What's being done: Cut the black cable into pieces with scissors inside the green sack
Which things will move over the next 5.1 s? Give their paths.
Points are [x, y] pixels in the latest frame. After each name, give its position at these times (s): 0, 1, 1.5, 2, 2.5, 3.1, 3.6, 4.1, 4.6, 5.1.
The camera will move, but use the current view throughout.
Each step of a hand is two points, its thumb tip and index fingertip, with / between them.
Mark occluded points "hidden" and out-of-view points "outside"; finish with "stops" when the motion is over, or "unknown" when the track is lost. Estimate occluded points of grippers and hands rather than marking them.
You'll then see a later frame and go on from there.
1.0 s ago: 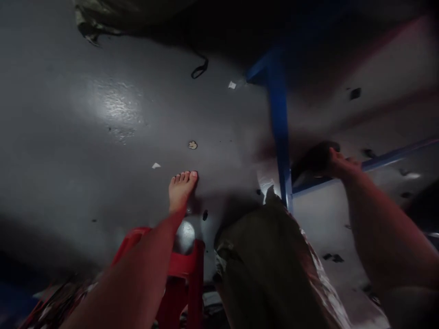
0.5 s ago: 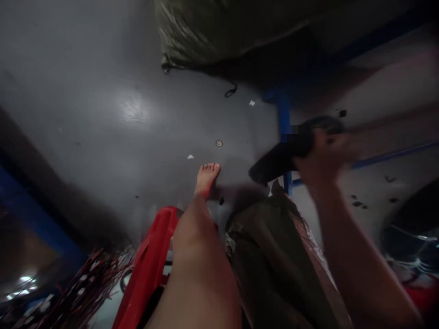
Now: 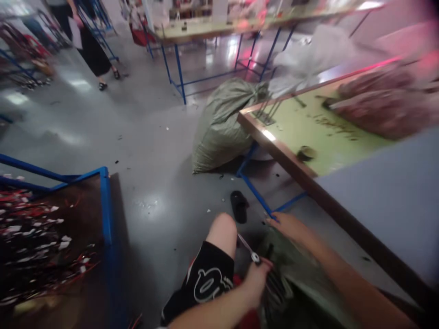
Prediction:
black-handled scissors: [255, 259] outside outside outside outside outside outside outside outside outside
left hand: [263, 249]/[262, 250] outside outside outside outside outside outside outside outside outside
right hand: [268, 218]/[268, 216] outside unknown

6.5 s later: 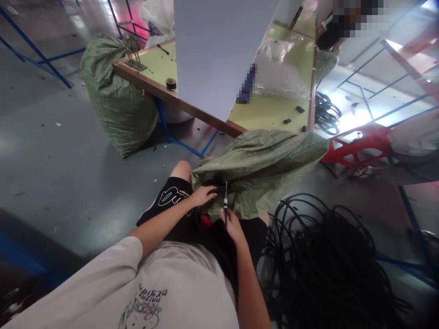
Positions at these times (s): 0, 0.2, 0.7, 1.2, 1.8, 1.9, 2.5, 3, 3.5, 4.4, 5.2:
black-handled scissors: [226, 202] [227, 202] [227, 201] [228, 202] [234, 200] [231, 201] [237, 194] [239, 187] [236, 190] [231, 196] [233, 191]
black cable: [216, 191] [217, 190] [217, 189] [216, 185] [215, 181] [213, 181] [225, 186] [223, 179] stops
right hand: [222, 210]/[220, 214] [223, 209]/[221, 213] [223, 209]/[220, 217] [220, 212]/[223, 216] [229, 209]/[229, 215] [227, 211]/[229, 216] [231, 205]/[228, 215] [238, 194]/[230, 193] unknown

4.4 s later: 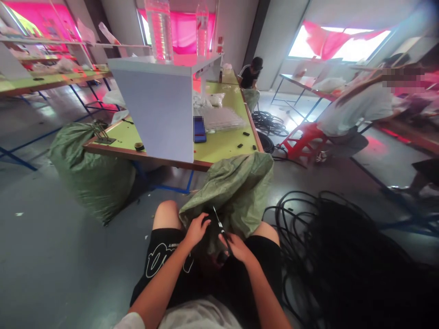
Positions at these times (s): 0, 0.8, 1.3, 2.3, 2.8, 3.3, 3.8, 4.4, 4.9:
black-handled scissors: [221, 227] [221, 221] [221, 221] [225, 215] [221, 219] [220, 219] [224, 216] [220, 221] [222, 222]
black cable: [206, 218] [209, 215] [209, 216] [205, 209] [209, 213] [208, 211] [208, 212] [208, 213] [210, 216]
right hand: [221, 234]/[222, 240] [221, 231]/[225, 236] [219, 229]/[223, 238] [223, 224]/[226, 233] [219, 229]/[221, 234] [219, 228]/[225, 237] [221, 223]/[225, 235] [219, 229]/[221, 237] [217, 231]/[221, 235]

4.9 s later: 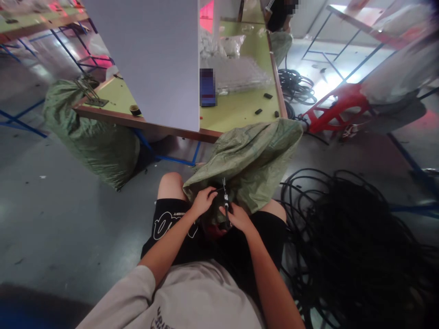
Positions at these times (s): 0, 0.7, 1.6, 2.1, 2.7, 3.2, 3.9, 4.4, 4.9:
right hand: [221, 207]/[225, 211] [221, 209]/[224, 213] [223, 206]/[226, 212] [226, 202]/[227, 200] [224, 205]/[225, 198] [222, 195]/[222, 201] [222, 201]/[223, 201] [226, 203]/[228, 214] [223, 206]/[224, 208]

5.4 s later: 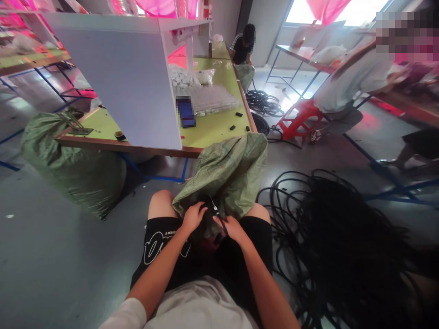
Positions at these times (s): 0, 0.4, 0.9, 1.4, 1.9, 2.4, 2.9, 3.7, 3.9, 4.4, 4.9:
right hand: [214, 217]/[220, 231] [213, 218]/[217, 227] [212, 219]/[218, 225] [208, 223]/[215, 224] [212, 218]/[217, 226] [212, 218]/[217, 225] [210, 218]/[212, 218] [210, 220]/[214, 224] [214, 216]/[219, 226] [213, 222]/[219, 225] [216, 219]/[219, 217]

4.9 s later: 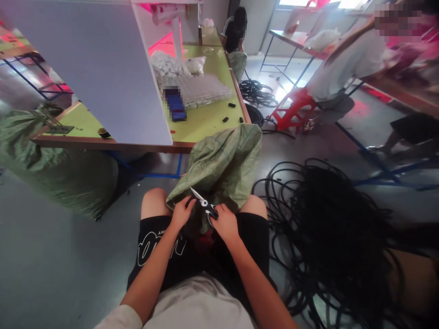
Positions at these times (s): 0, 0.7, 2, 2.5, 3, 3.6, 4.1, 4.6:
black-handled scissors: [205, 204] [210, 206] [327, 136] [388, 146] [216, 206] stops
black cable: [191, 200] [192, 200] [247, 184] [191, 168] [133, 201] [132, 206] stops
left hand: [195, 200]/[195, 196] [195, 200]/[196, 197] [217, 232]/[216, 228] unknown
right hand: [211, 215]/[214, 213] [206, 215]/[214, 214] [308, 140]/[299, 152] [369, 144]/[346, 160] [209, 214]/[207, 216] [212, 217]/[213, 221] [209, 216]/[211, 223] [210, 215]/[211, 219]

